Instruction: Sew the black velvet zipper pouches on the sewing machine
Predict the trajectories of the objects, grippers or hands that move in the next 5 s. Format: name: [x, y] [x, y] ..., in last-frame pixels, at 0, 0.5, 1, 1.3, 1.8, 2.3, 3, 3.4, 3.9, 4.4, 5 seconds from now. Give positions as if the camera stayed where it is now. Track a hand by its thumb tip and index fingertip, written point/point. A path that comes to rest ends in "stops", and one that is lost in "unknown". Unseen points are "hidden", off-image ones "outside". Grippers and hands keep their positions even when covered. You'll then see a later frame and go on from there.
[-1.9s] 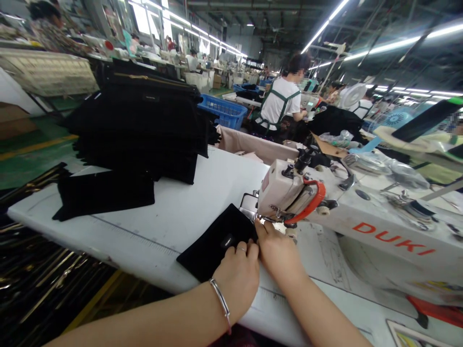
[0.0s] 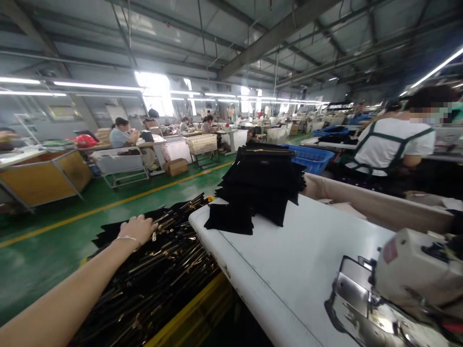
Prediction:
black velvet zipper pouch: [230, 218] [235, 216] [257, 265] outside outside outside outside [297, 290] [313, 282] [321, 283] [322, 284]
left hand: [163, 218]/[161, 218] [244, 222]/[247, 203] unknown

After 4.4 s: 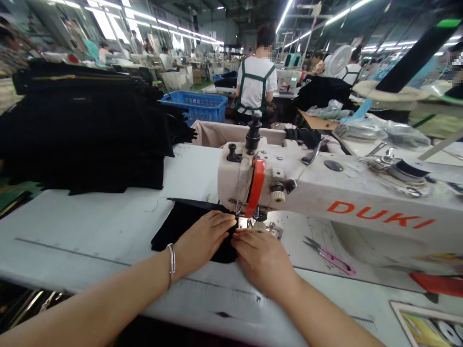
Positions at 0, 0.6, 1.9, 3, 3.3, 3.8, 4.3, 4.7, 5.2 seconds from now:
black velvet zipper pouch: [194, 229] [194, 230] [199, 229] [200, 218] [200, 216] stops
pink thread snips: [331, 256] [331, 256] [331, 256] [325, 247] [323, 245] hidden hidden hidden hidden
left hand: [228, 232]/[239, 226] [228, 233]/[240, 225] [225, 255]/[237, 246] [225, 246]/[230, 251] [221, 242]/[238, 231] [227, 231]/[232, 229] [227, 232]/[233, 229] [227, 234]/[233, 231] [230, 241]/[235, 235]
right hand: [238, 247]/[229, 242] [238, 249]/[229, 247] [246, 262]/[246, 261] [298, 254]/[294, 244] [328, 255]/[328, 250] [251, 237]/[244, 238] [250, 238]/[240, 239] [250, 239]/[238, 232] [261, 237]/[249, 236]

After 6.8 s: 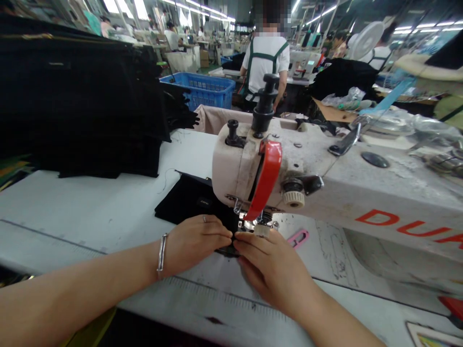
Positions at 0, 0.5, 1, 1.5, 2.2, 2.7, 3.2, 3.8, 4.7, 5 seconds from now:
black velvet zipper pouch: [197, 207] [199, 188] [196, 187] [190, 272] [200, 254] [200, 255] [201, 247] [200, 248] [209, 210] [208, 199]
right hand: [244, 258]/[231, 246] [244, 251]/[233, 238] [244, 250]/[233, 238] [242, 251]/[231, 240] [228, 339]/[221, 297] [218, 334]/[214, 326] [225, 331]/[217, 318] [229, 330]/[220, 324] [236, 274]/[227, 262] [241, 254]/[232, 241]

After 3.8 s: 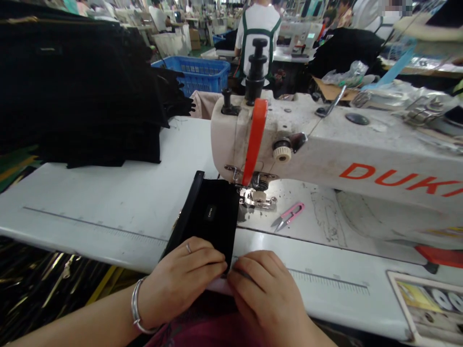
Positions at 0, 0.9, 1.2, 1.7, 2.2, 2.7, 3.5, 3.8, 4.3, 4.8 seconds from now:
black velvet zipper pouch: [205, 222] [211, 190] [210, 180] [210, 166] [207, 165] [193, 209] [198, 203] [198, 192] [205, 170] [199, 188]
left hand: [216, 272]/[229, 271] [226, 225]/[232, 227] [230, 211]/[235, 212] [233, 192]/[237, 195] [231, 193]/[238, 196] [228, 228]/[235, 215] [232, 230]/[239, 220] [234, 214]/[239, 208] [226, 201]/[231, 199] [234, 207]/[236, 204]
right hand: [234, 282]/[227, 279] [239, 242]/[230, 233] [243, 227]/[234, 216] [245, 217]/[238, 205] [245, 217]/[238, 206] [247, 218]/[238, 211] [252, 222]/[237, 213] [252, 218]/[238, 205] [255, 206]/[257, 211] [248, 213]/[244, 207]

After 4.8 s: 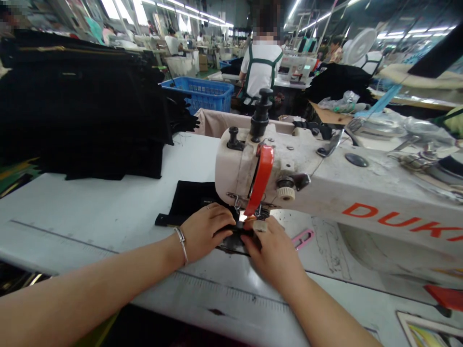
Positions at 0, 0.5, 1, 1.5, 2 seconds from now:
black velvet zipper pouch: [198, 206] [199, 204] [198, 203] [198, 195] [198, 194]
left hand: [233, 228]/[235, 225] [234, 229]/[237, 226] [233, 227]/[236, 230] [233, 216]/[235, 221] [233, 217]/[235, 220]

